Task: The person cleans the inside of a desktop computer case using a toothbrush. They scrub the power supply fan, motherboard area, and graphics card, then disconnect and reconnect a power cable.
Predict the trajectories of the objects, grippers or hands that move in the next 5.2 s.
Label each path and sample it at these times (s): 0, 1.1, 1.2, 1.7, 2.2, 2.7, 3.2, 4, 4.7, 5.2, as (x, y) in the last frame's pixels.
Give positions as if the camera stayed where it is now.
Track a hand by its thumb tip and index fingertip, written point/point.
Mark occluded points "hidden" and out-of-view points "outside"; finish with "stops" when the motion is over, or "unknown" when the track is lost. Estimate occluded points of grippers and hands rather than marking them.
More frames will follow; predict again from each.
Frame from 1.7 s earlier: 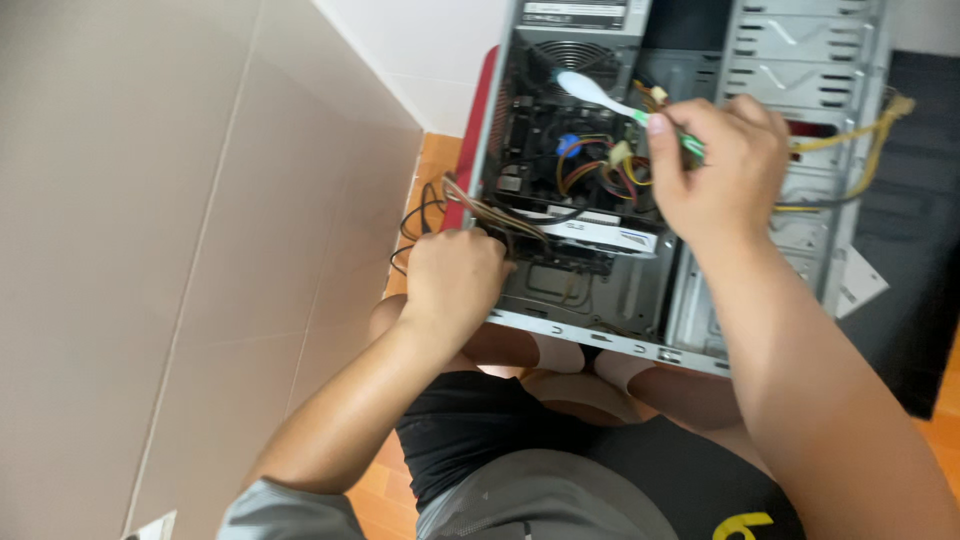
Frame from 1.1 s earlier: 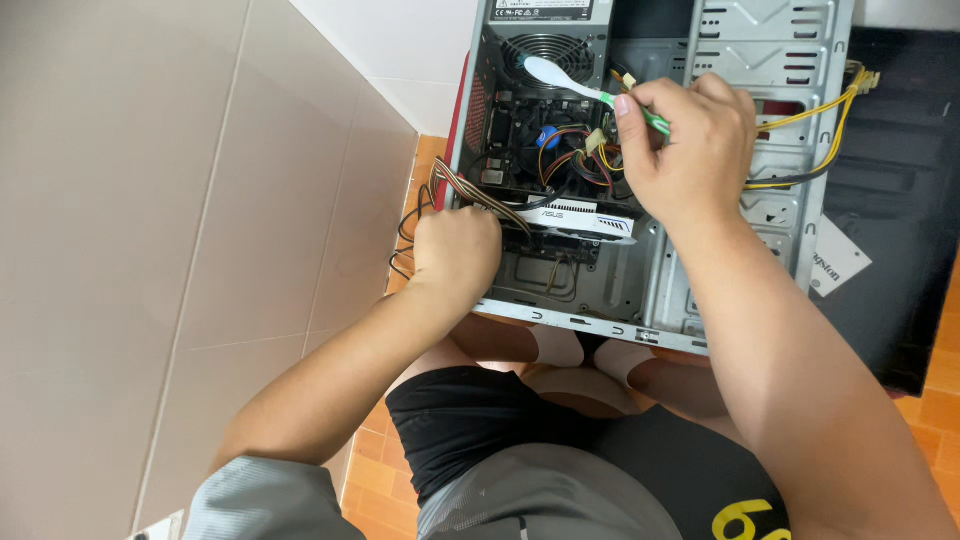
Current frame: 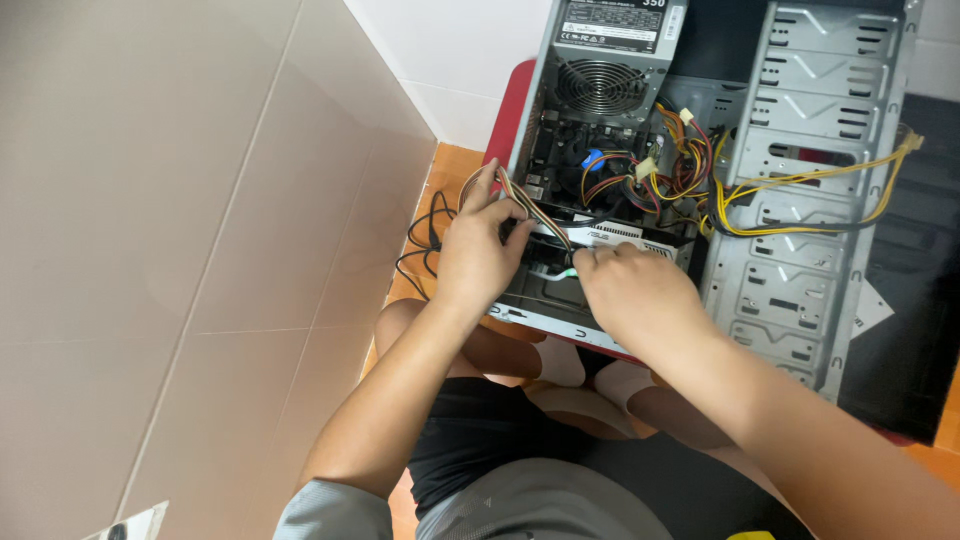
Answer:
green and white toothbrush: (578, 272) (555, 265) (563, 275) (557, 260) (569, 272) (647, 262) (644, 239) (682, 256) (690, 270) (682, 238)
left hand: (531, 227)/(527, 219) (524, 227)/(518, 220) (523, 226)/(518, 221) (525, 228)/(519, 221) (523, 229)/(519, 224) (556, 192)/(554, 191) (566, 213)/(570, 193) (560, 207)/(566, 202) (559, 207)/(567, 202) (577, 200)/(565, 200)
right hand: (601, 272)/(595, 267) (577, 266)/(569, 265) (578, 268)/(576, 272) (571, 260)/(572, 261) (588, 280)/(584, 278) (675, 268)/(677, 263) (663, 246)/(665, 240) (705, 258)/(704, 255) (712, 280)/(709, 275) (712, 248)/(721, 245)

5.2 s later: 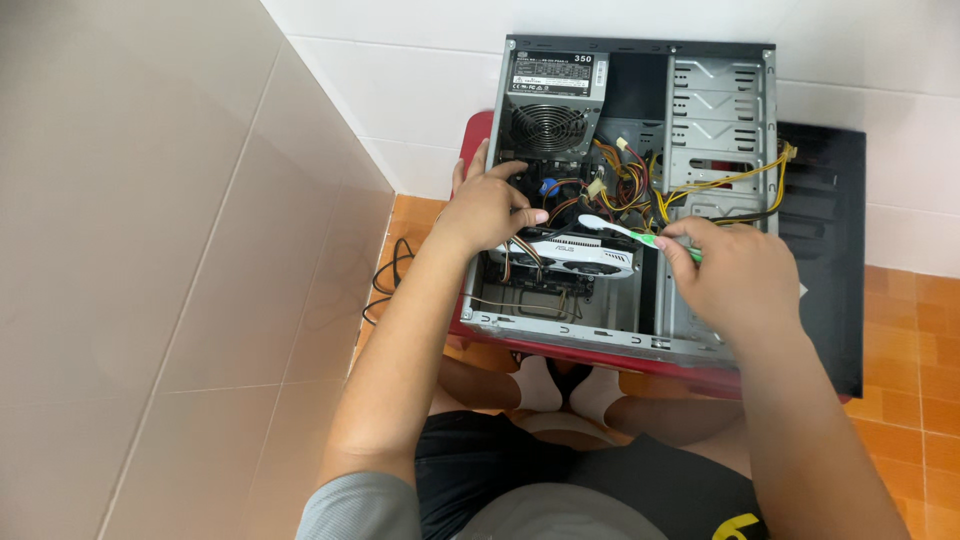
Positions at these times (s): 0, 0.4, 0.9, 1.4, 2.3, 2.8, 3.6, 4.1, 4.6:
green and white toothbrush: (641, 237) (650, 180) (610, 85) (642, 85) (599, 137) (613, 115) (628, 94) (792, 76) (876, 249)
left hand: (548, 217)/(536, 220) (549, 221)/(544, 213) (533, 213)/(539, 198) (529, 211)/(538, 197) (529, 207)/(539, 196) (529, 204)/(539, 193) (529, 208)/(539, 195) stops
right hand: (666, 241)/(673, 239) (670, 189)/(676, 188) (625, 101)/(624, 94) (659, 90)/(662, 95) (591, 153)/(583, 150) (609, 137)/(599, 123) (621, 126)/(621, 107) (762, 150)/(746, 102) (857, 284)/(852, 266)

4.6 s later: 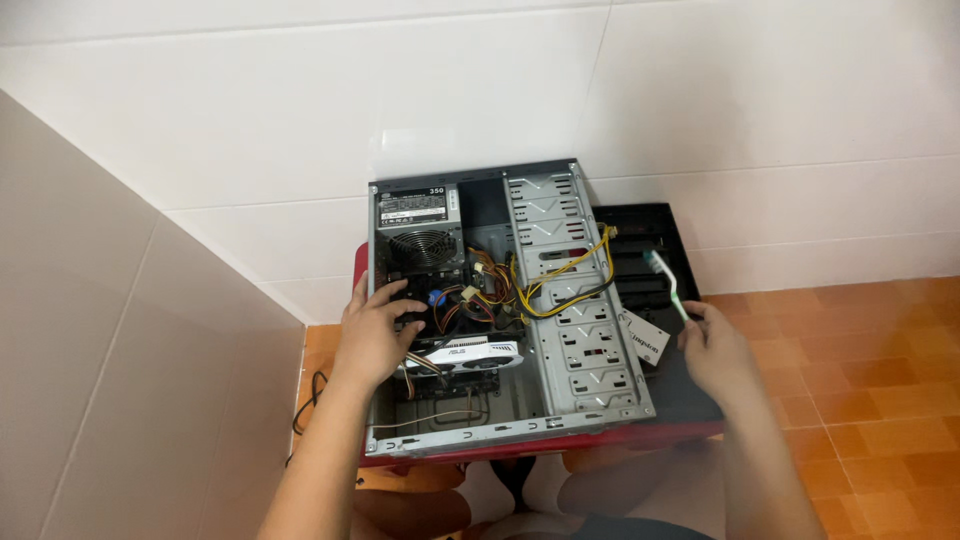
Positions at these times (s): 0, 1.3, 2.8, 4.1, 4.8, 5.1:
green and white toothbrush: (677, 299) (675, 342) stops
left hand: (420, 327)/(423, 311) (420, 325)/(425, 309) (443, 304)/(433, 276) (459, 269)/(442, 275) (466, 266)/(445, 271) (466, 263)/(447, 269)
right hand: (691, 323)/(685, 309) (663, 306)/(653, 294) (462, 267)/(462, 265) (510, 234)/(511, 219) (507, 235)/(505, 223) (508, 237)/(504, 226)

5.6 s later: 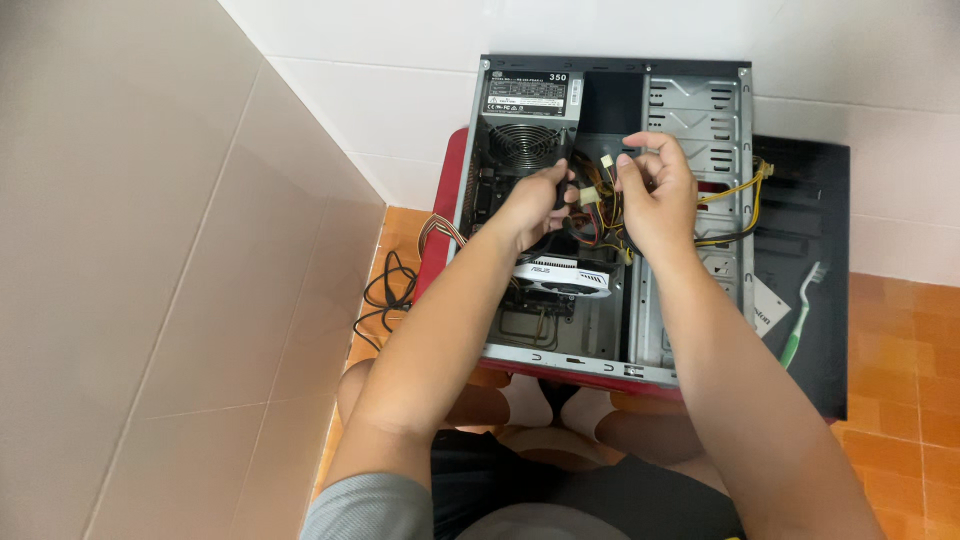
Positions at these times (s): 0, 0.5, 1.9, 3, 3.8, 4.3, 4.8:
left hand: (562, 160)/(577, 175) (559, 167)/(580, 174) (558, 172)/(567, 169) (567, 177)/(565, 181) (566, 176)/(544, 178) (572, 185)/(547, 181) (583, 182)/(566, 182)
right hand: (625, 158)/(625, 142) (613, 170)/(606, 164) (567, 222)/(581, 207) (556, 218)/(583, 206) (556, 220)/(591, 220) stops

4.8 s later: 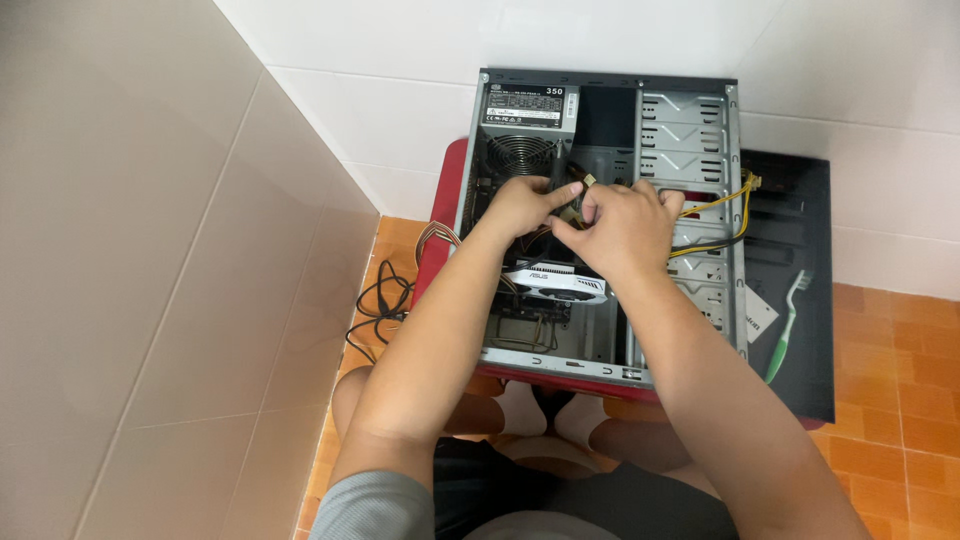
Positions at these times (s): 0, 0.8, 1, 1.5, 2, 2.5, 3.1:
left hand: (581, 189)/(564, 190) (560, 182)/(557, 186) (557, 168)/(559, 181) (547, 175)/(552, 184) (558, 162)/(557, 182) (571, 169)/(554, 173) (547, 186)/(548, 180)

